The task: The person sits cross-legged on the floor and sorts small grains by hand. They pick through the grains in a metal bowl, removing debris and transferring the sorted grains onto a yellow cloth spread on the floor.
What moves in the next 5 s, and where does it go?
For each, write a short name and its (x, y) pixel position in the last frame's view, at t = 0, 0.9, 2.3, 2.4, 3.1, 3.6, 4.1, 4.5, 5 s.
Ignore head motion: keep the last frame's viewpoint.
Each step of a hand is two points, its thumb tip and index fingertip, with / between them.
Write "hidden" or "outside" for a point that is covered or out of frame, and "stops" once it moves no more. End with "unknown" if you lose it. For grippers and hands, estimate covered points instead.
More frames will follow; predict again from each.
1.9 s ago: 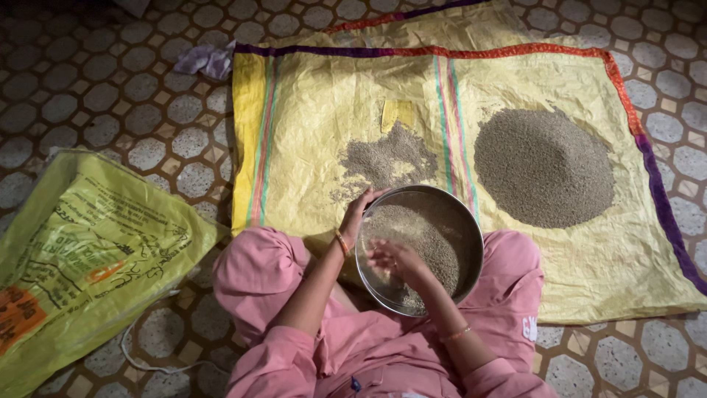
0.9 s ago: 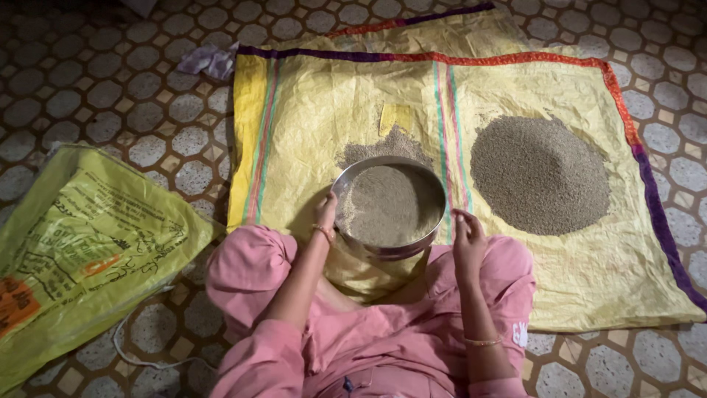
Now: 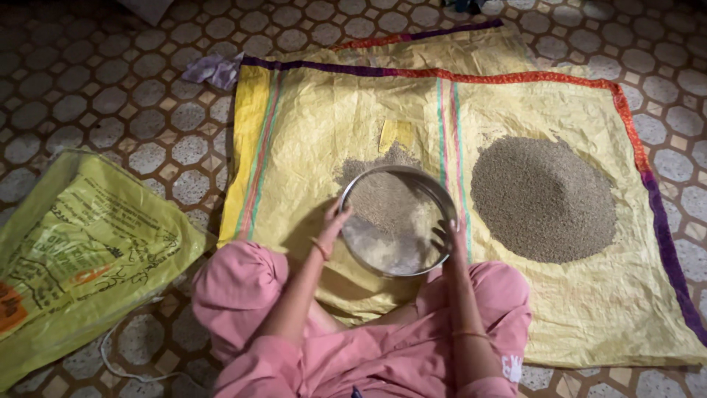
round metal sieve: (398, 221) (383, 224) (390, 235) (387, 234) (382, 236) stops
left hand: (349, 207)/(348, 197) (344, 204)/(338, 188) (359, 212)/(350, 206) (358, 214)/(347, 208) (340, 190)/(345, 191) stops
right hand: (452, 222)/(456, 214) (434, 237)/(439, 234) (414, 225)/(406, 225) (405, 236)/(398, 235) (377, 232)/(366, 235) (371, 223)/(357, 225) (362, 213)/(349, 216) (357, 249)/(350, 258) (375, 252)/(379, 260)

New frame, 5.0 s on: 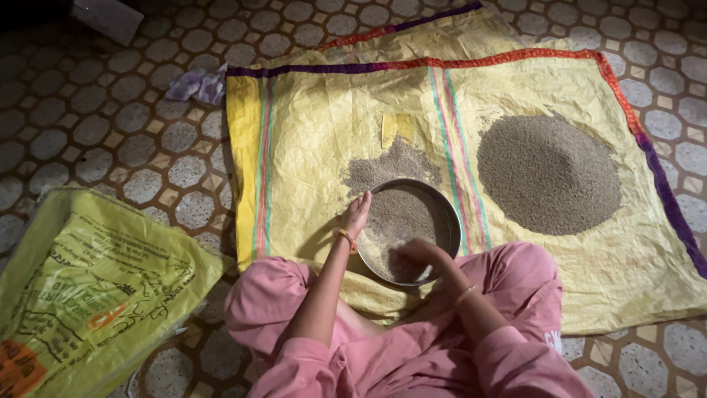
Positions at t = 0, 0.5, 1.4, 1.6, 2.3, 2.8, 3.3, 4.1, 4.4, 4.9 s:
right hand: (398, 248)/(402, 256) (416, 237)/(414, 237) (408, 216)/(396, 221) (392, 247)/(385, 252) (383, 252)/(372, 246) (382, 246)/(375, 252) (376, 243)/(369, 253) (426, 214)/(416, 218) (409, 233)/(400, 235) (418, 233)/(406, 236)

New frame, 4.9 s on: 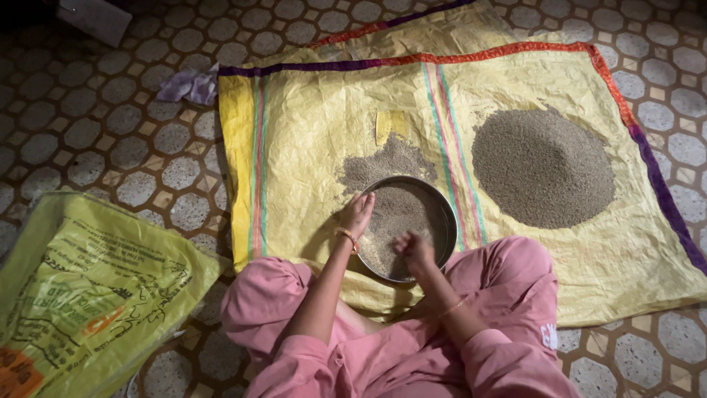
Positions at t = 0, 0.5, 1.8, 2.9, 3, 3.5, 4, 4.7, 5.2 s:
left hand: (372, 194)/(370, 211) (375, 195)/(371, 203) (360, 186)/(370, 195) (362, 188)/(370, 196) (361, 188)/(369, 195) (361, 188)/(369, 195) (362, 189)/(369, 195) (355, 189)/(371, 197) (350, 188)/(372, 192)
right hand: (417, 231)/(404, 234) (384, 235)/(376, 243) (369, 243)/(364, 251) (398, 250)/(393, 252) (405, 239)/(402, 246) (409, 229)/(402, 236) (406, 228)/(397, 234) (411, 202)/(400, 205) (394, 200)/(381, 206)

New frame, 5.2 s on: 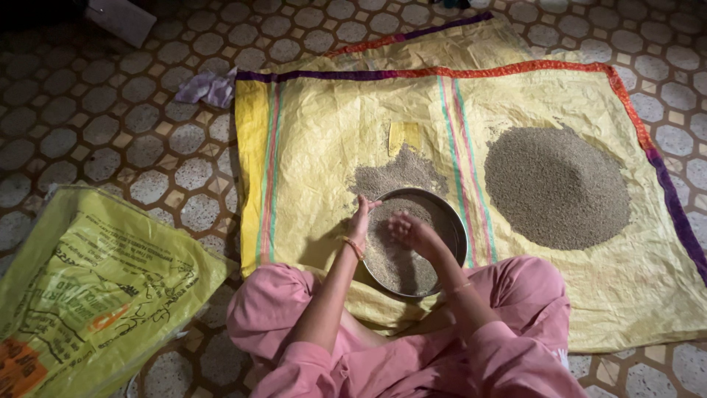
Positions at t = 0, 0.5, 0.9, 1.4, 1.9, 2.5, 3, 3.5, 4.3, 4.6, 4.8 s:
right hand: (403, 211)/(389, 216) (396, 212)/(384, 220) (383, 235)/(374, 246) (379, 232)/(369, 243) (382, 229)/(371, 239) (407, 227)/(396, 232) (435, 220)/(433, 216) (441, 228)/(441, 222) (443, 229)/(441, 228) (421, 244)/(418, 238) (432, 244)/(434, 236)

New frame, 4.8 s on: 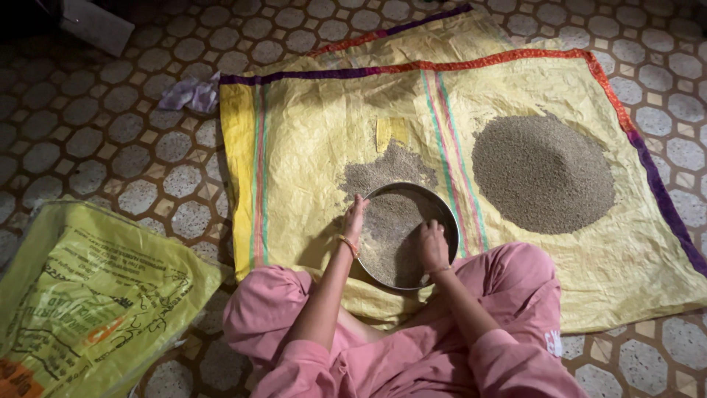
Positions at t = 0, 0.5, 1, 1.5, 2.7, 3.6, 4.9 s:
right hand: (424, 237)/(425, 229) (395, 244)/(390, 250) (395, 235)/(390, 240) (390, 221)/(378, 226) (372, 230)/(368, 231) (401, 216)/(395, 223) (426, 210)/(419, 210)

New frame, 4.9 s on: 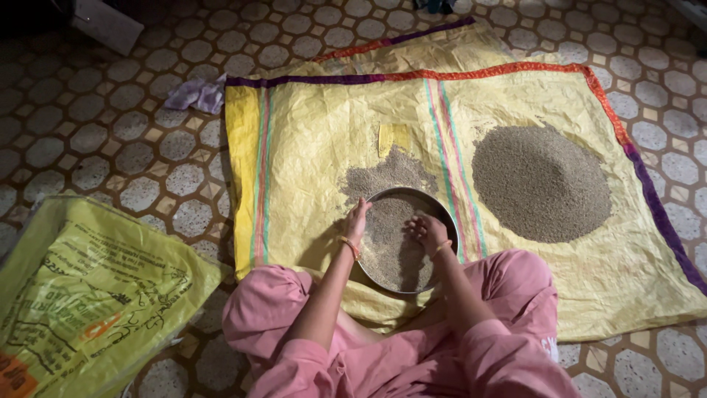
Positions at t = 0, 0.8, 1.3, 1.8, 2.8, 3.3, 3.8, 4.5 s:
right hand: (425, 215)/(418, 215) (407, 238)/(401, 245) (398, 228)/(389, 231) (400, 215)/(390, 221) (389, 208)/(378, 216) (376, 236)/(370, 244) (395, 233)/(384, 238) (414, 221)/(405, 226)

